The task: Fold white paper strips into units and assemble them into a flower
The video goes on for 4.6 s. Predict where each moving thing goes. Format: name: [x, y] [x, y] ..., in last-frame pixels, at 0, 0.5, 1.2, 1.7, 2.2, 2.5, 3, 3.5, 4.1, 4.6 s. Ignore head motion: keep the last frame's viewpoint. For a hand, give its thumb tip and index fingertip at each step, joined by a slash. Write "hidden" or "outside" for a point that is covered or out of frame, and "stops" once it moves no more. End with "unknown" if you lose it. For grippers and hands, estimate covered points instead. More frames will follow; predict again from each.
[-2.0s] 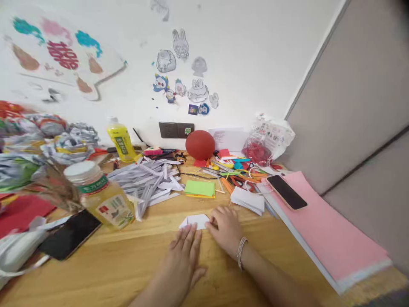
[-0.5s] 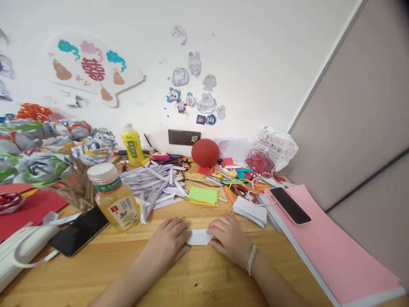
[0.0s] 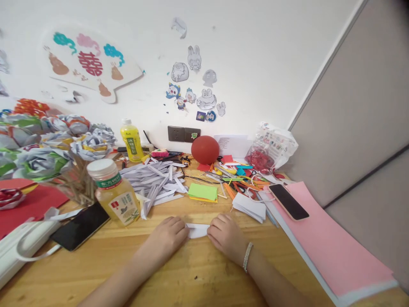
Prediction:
left hand: [188, 233]/[184, 238] [189, 227]/[185, 233] [185, 226]/[184, 230] [194, 238]/[195, 233] [180, 242]/[187, 235] [189, 234]/[187, 237] [189, 226]/[187, 231] [201, 245]/[208, 229] [200, 240]/[206, 225] [194, 231]/[192, 237]
right hand: [208, 232]/[210, 237] [208, 231]/[208, 233] [206, 229]/[208, 232] [207, 229]/[208, 232] [210, 230]/[208, 229] [204, 233]/[200, 232] [205, 227]/[204, 232] [208, 222]/[208, 226] [207, 222]/[210, 222] [201, 234]/[205, 236]

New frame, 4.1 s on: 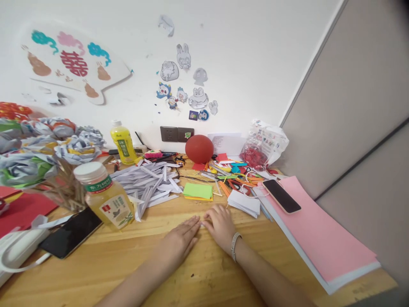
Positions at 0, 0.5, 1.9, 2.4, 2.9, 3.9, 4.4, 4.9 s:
white paper strip: [201, 225] [196, 232] [154, 192] hidden hidden hidden hidden hidden
white paper strip: hidden hidden hidden hidden hidden [240, 200] [240, 200] [213, 211]
left hand: [197, 239]/[202, 224] [190, 230]/[188, 237] [161, 204]/[157, 200] [169, 216]/[160, 193] [171, 219]/[167, 197] [171, 221]/[173, 202] [172, 222]/[176, 204] [183, 230]/[187, 212]
right hand: [204, 221]/[206, 220] [197, 233]/[201, 234] [226, 207]/[219, 204] unknown

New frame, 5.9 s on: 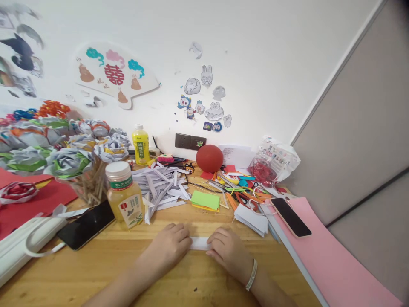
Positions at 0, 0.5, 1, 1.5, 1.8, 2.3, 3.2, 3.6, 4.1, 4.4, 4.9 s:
white paper strip: [199, 243] [202, 235] [202, 239] [203, 238] [204, 238] [205, 239] [207, 241] [206, 240] [208, 242] [208, 246] [207, 251]
left hand: [192, 241]/[188, 248] [200, 264]/[212, 250] [200, 268]/[208, 254] [196, 269]/[209, 253] [196, 268]/[209, 252] [195, 269]/[209, 251] [181, 265]/[201, 246] [177, 262]/[201, 245] [194, 247]/[204, 237] [201, 250]/[211, 241] [202, 251]/[207, 246]
right hand: [206, 251]/[210, 253] [209, 238]/[209, 242] [210, 240]/[207, 240] [211, 239]/[208, 238] [210, 237]/[206, 239] [210, 235]/[206, 238] [217, 250]/[216, 236] [219, 250]/[216, 238] [212, 252]/[212, 241] [212, 248]/[208, 243] [212, 252]/[208, 248]

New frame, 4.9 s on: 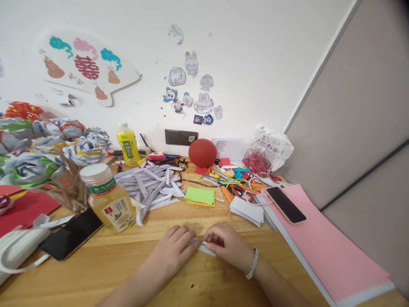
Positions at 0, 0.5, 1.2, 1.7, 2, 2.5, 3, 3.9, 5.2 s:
white paper strip: [203, 246] [197, 248] [197, 239] [197, 238] [197, 237] [197, 236] [197, 236] [197, 237] [199, 246]
left hand: [196, 248]/[203, 242] [195, 249]/[193, 252] [195, 252]/[192, 259] [198, 255]/[195, 258] [197, 249]/[188, 249] [195, 244]/[191, 248] [196, 246]/[191, 248] [196, 247]/[191, 248] [187, 251]/[199, 250]
right hand: [208, 247]/[204, 244] [208, 253]/[199, 258] [204, 257]/[199, 252] [200, 253]/[201, 252] [202, 252]/[205, 250] [201, 246]/[205, 248] [203, 239]/[205, 246] [211, 248]/[207, 247] [217, 235]/[210, 225]

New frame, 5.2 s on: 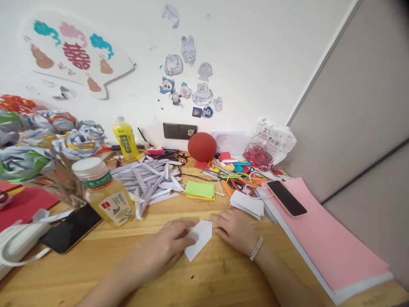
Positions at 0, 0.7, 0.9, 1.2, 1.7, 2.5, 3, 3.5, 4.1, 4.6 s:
white paper strip: [199, 239] [197, 234] stops
left hand: [186, 244]/[198, 242] [192, 243]/[199, 236] [185, 241]/[200, 236] [187, 243]/[195, 241] [193, 248]/[195, 252] [192, 238]/[190, 242] [196, 239]/[191, 242] [195, 240]/[191, 242] [195, 240]/[190, 242] [186, 230]/[192, 220]
right hand: [216, 228]/[210, 219] [206, 245]/[196, 244] [200, 247]/[201, 250] [201, 241]/[203, 242] [201, 245]/[203, 244] [203, 240]/[205, 241] [202, 239]/[203, 242] [204, 263]/[200, 267] [208, 255]/[197, 252] [205, 259]/[198, 260]

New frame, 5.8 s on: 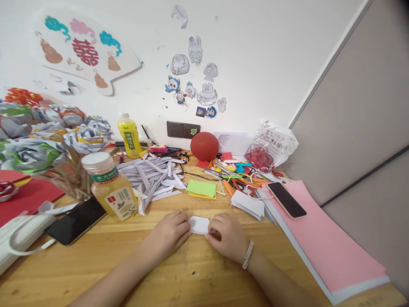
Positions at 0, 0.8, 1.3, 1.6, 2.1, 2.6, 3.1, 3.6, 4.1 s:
white paper strip: [199, 225] [199, 225] [199, 226] [200, 226] [200, 227] [200, 228] [197, 223] [195, 241] [201, 228]
left hand: [191, 229]/[187, 236] [190, 227]/[187, 229] [190, 224]/[188, 227] [191, 225]/[188, 226] [191, 225]/[187, 226] [188, 225]/[183, 226] [191, 230]/[189, 234] [195, 252]/[205, 220] [191, 230]/[189, 234]
right hand: [208, 234]/[210, 236] [208, 230]/[211, 235] [209, 229]/[210, 233] [209, 229]/[206, 228] [208, 236]/[206, 240] [216, 235]/[212, 243] [211, 241]/[201, 239] [213, 232]/[200, 231] [210, 231]/[214, 232]

